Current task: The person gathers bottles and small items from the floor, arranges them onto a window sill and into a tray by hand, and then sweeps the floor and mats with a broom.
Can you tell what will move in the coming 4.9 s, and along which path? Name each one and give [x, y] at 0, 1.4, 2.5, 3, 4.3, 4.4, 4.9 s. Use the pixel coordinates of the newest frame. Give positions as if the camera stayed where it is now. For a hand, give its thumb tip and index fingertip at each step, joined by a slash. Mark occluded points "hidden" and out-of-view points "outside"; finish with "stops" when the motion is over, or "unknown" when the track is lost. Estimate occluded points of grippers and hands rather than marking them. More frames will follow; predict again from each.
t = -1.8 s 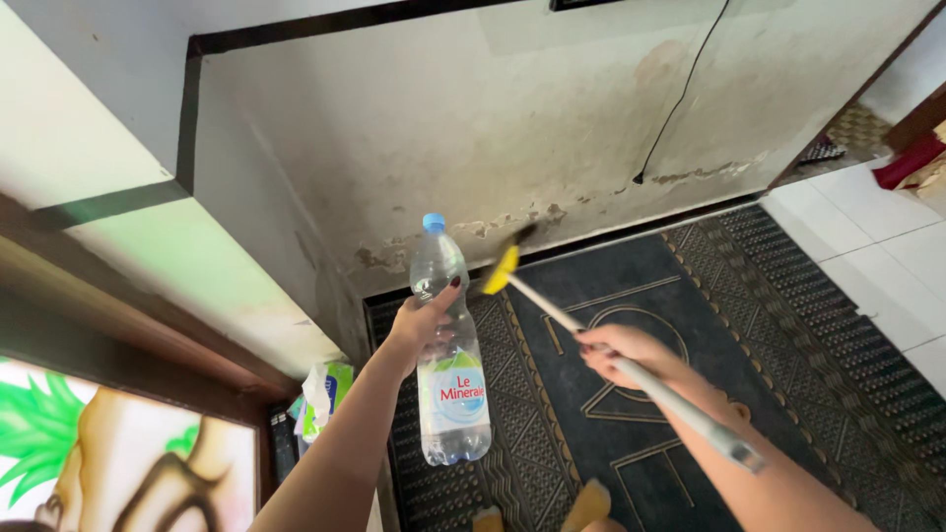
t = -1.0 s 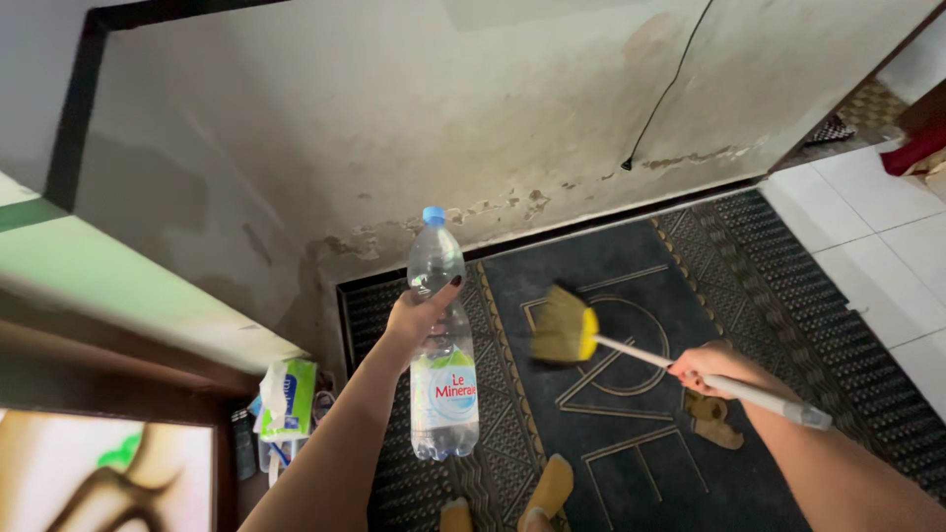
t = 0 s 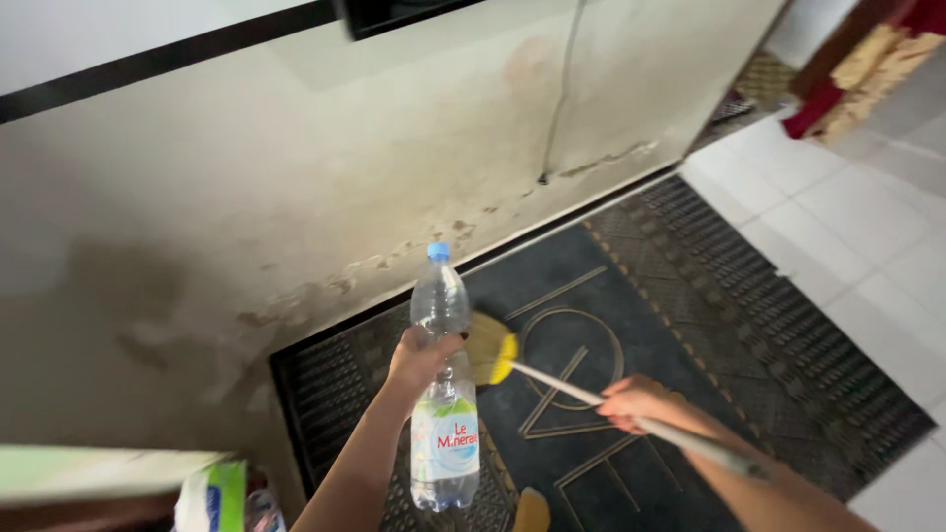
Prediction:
clear Le Minerale plastic bottle with blue cap: [443, 384] [544, 229] [646, 175] [690, 160] [720, 113] [721, 112] [762, 113]
yellow broom with gray handle: [591, 399] [710, 316] [742, 273] [807, 219] [825, 166] [778, 178] [856, 200]
left hand: [459, 340]/[437, 335] [577, 197]/[557, 196] [678, 147]/[659, 163] [723, 131]/[703, 140] [755, 86]/[726, 90] [759, 85]/[727, 90] [794, 87]/[766, 94]
right hand: [603, 409]/[602, 409] [719, 336]/[720, 337] [758, 294]/[768, 299] [801, 229]/[797, 231] [806, 164]/[794, 169] [770, 178]/[767, 184] [872, 214]/[872, 217]

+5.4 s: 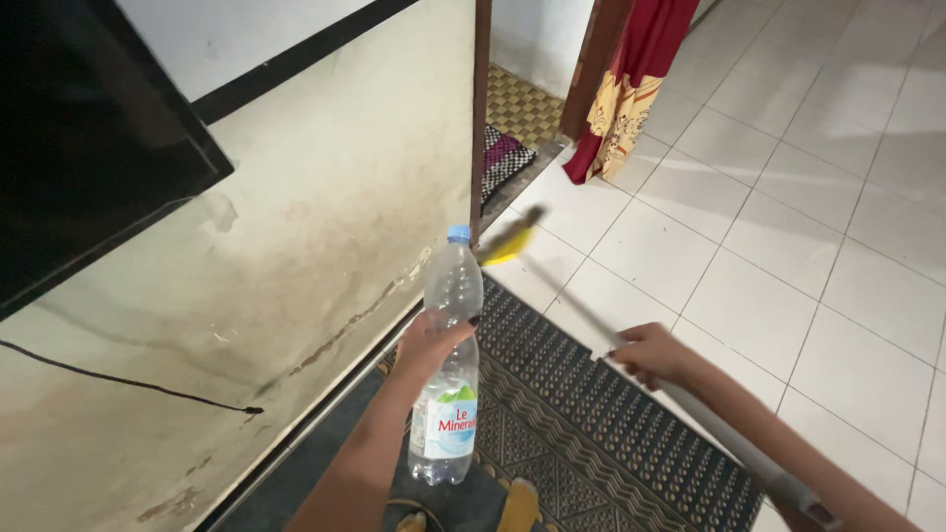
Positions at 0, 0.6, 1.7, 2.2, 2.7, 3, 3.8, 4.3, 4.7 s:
clear Le Minerale plastic bottle with blue cap: [449, 364] [454, 361] [458, 352] [465, 348] [440, 374] [453, 354] [499, 210] [510, 191] [545, 144]
yellow broom with gray handle: [628, 347] [635, 343] [634, 340] [616, 356] [609, 328] [687, 285] [614, 284] [681, 180] [593, 215]
left hand: [472, 326]/[453, 314] [478, 324]/[456, 311] [481, 319]/[461, 306] [488, 318]/[462, 303] [464, 338]/[436, 326] [480, 317]/[453, 306] [523, 180]/[491, 183] [535, 163]/[500, 166] [567, 117]/[533, 120]
right hand: [612, 362]/[612, 352] [639, 364]/[652, 368] [643, 365]/[654, 367] [599, 366]/[597, 361] [620, 351]/[626, 352] [676, 302]/[688, 314] [621, 299]/[630, 302] [664, 187]/[674, 193] [583, 222]/[594, 226]

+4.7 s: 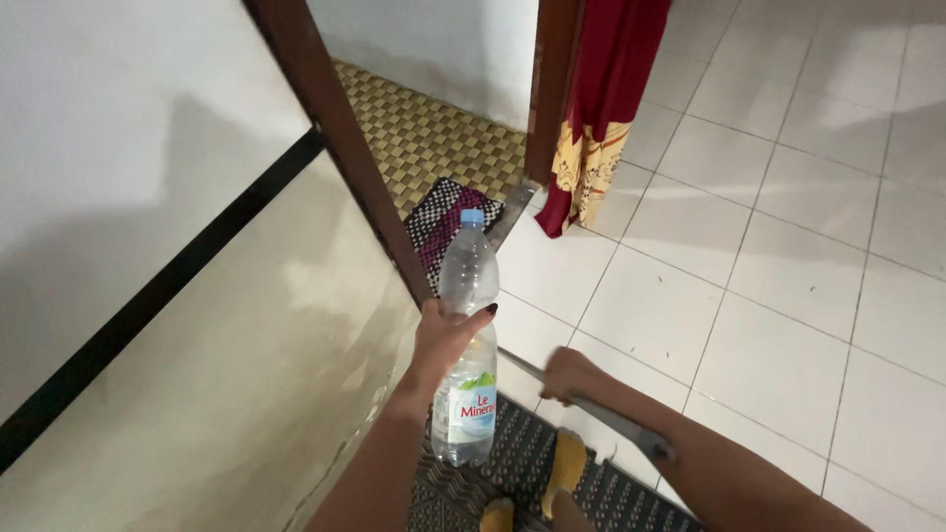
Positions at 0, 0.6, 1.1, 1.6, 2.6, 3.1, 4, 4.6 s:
clear Le Minerale plastic bottle with blue cap: [467, 347] [513, 298] [516, 239] [469, 161] [388, 67] [332, 64] [262, 48] [163, 41]
yellow broom with gray handle: [554, 381] [755, 264] [601, 281] [674, 165] [471, 6] outside outside outside
left hand: [490, 313]/[450, 304] [536, 265]/[497, 263] [539, 207]/[501, 207] [486, 126]/[457, 130] [390, 30]/[363, 49] [332, 29]/[304, 52] [254, 15]/[235, 41] [148, 9]/[136, 36]
right hand: [543, 395]/[558, 396] [749, 280]/[759, 293] [597, 285]/[598, 286] [675, 172]/[676, 175] [464, 13]/[477, 13] outside [334, 1]/[339, 4] outside/[245, 0]

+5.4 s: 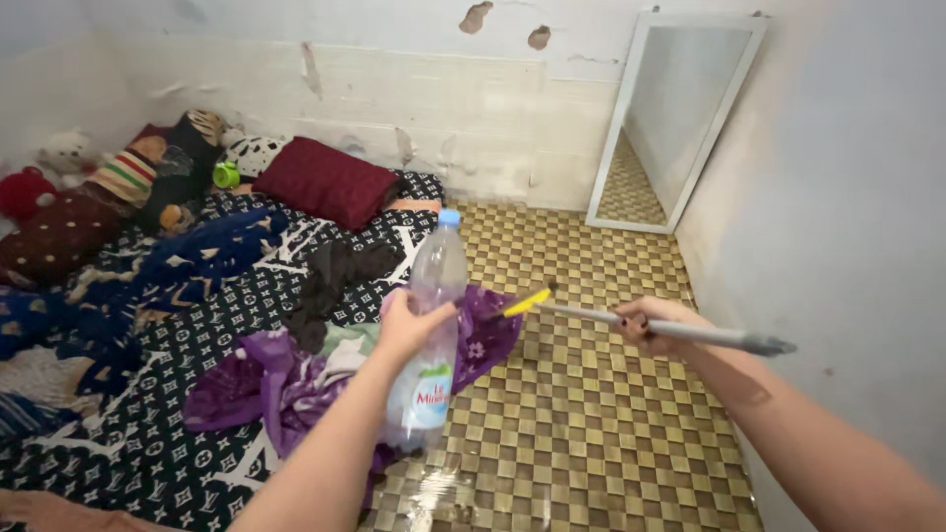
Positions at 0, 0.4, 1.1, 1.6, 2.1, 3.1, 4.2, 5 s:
clear Le Minerale plastic bottle with blue cap: [430, 337] [436, 230] [479, 135] [498, 123] [546, 121] [603, 93] [660, 76] [692, 103]
yellow broom with gray handle: [628, 321] [586, 243] [569, 172] [556, 163] [633, 209] [652, 193] [673, 192] [669, 149]
left hand: [453, 310]/[422, 298] [452, 200]/[429, 208] [493, 114]/[471, 118] [512, 106]/[493, 113] [562, 106]/[549, 114] [619, 84]/[610, 87] [675, 69]/[681, 74] [708, 95]/[711, 107]
right hand: [617, 311]/[616, 321] [580, 236]/[577, 244] [564, 166]/[564, 171] [549, 160]/[547, 164] [634, 211]/[634, 214] [657, 196]/[656, 198] [672, 193]/[664, 198] [664, 145]/[665, 154]

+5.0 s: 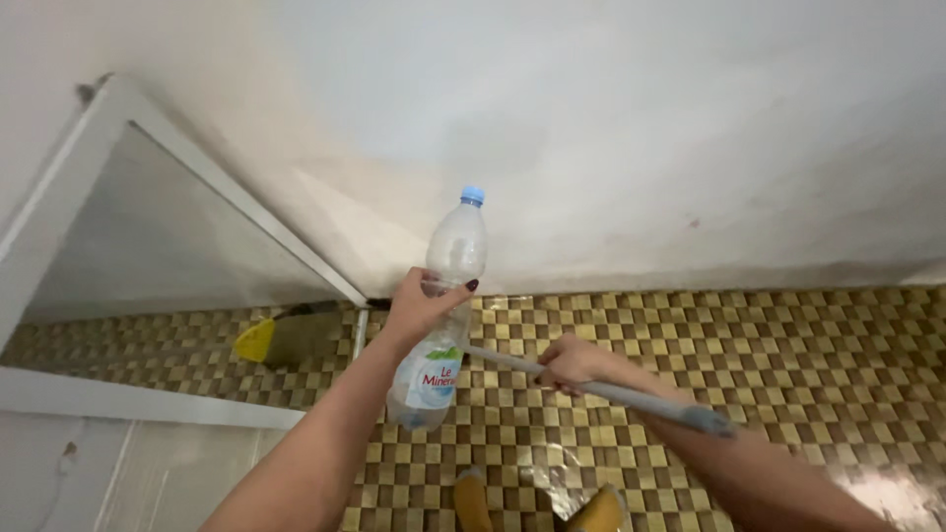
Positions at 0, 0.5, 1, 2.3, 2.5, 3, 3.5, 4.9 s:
clear Le Minerale plastic bottle with blue cap: [442, 315] [561, 323] [667, 296] outside outside outside outside outside
yellow broom with gray handle: [547, 372] [787, 359] [784, 427] outside outside outside outside outside
left hand: [469, 291]/[438, 277] [586, 298]/[549, 284] [703, 281]/[668, 266] outside outside outside outside outside
right hand: [549, 384]/[544, 378] [782, 372]/[789, 379] [772, 428]/[758, 425] outside outside outside outside outside

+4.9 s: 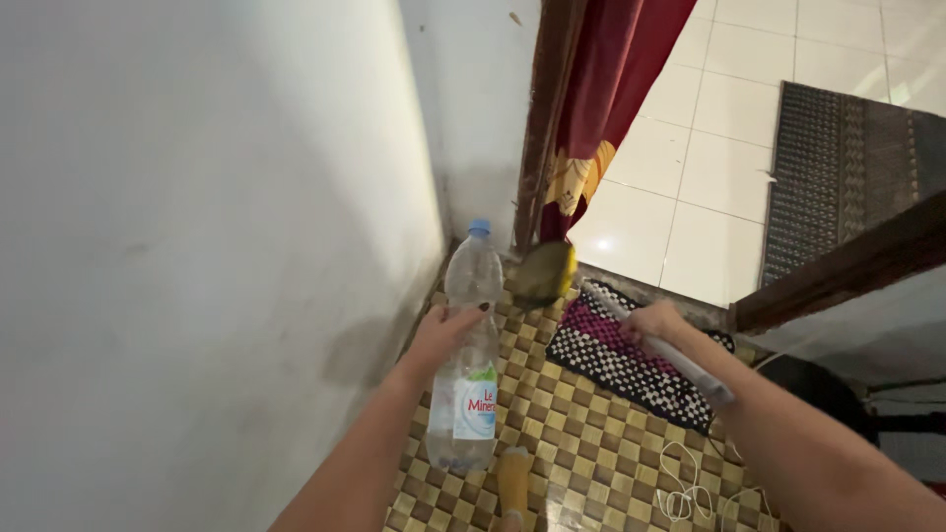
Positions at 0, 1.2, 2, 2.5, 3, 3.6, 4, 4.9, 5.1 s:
clear Le Minerale plastic bottle with blue cap: [469, 352] [593, 281] [626, 251] [672, 231] [695, 220] [703, 125] [743, 86] [797, 17] [802, 6]
yellow broom with gray handle: [618, 312] [768, 223] [781, 192] [776, 237] [883, 217] [766, 158] [871, 114] [834, 57] [931, 49]
left hand: [480, 311]/[472, 311] [612, 240]/[588, 246] [645, 212]/[611, 219] [693, 194]/[662, 203] [723, 185]/[689, 196] [732, 96]/[700, 105] [773, 61]/[746, 69] outside/[790, 4] outside
right hand: [623, 333]/[628, 338] [760, 230]/[752, 232] [783, 204]/[779, 204] [782, 239]/[779, 239] [874, 227]/[877, 241] [746, 152]/[748, 157] [865, 119]/[865, 125] [842, 56]/[831, 65] [930, 51]/[922, 58]

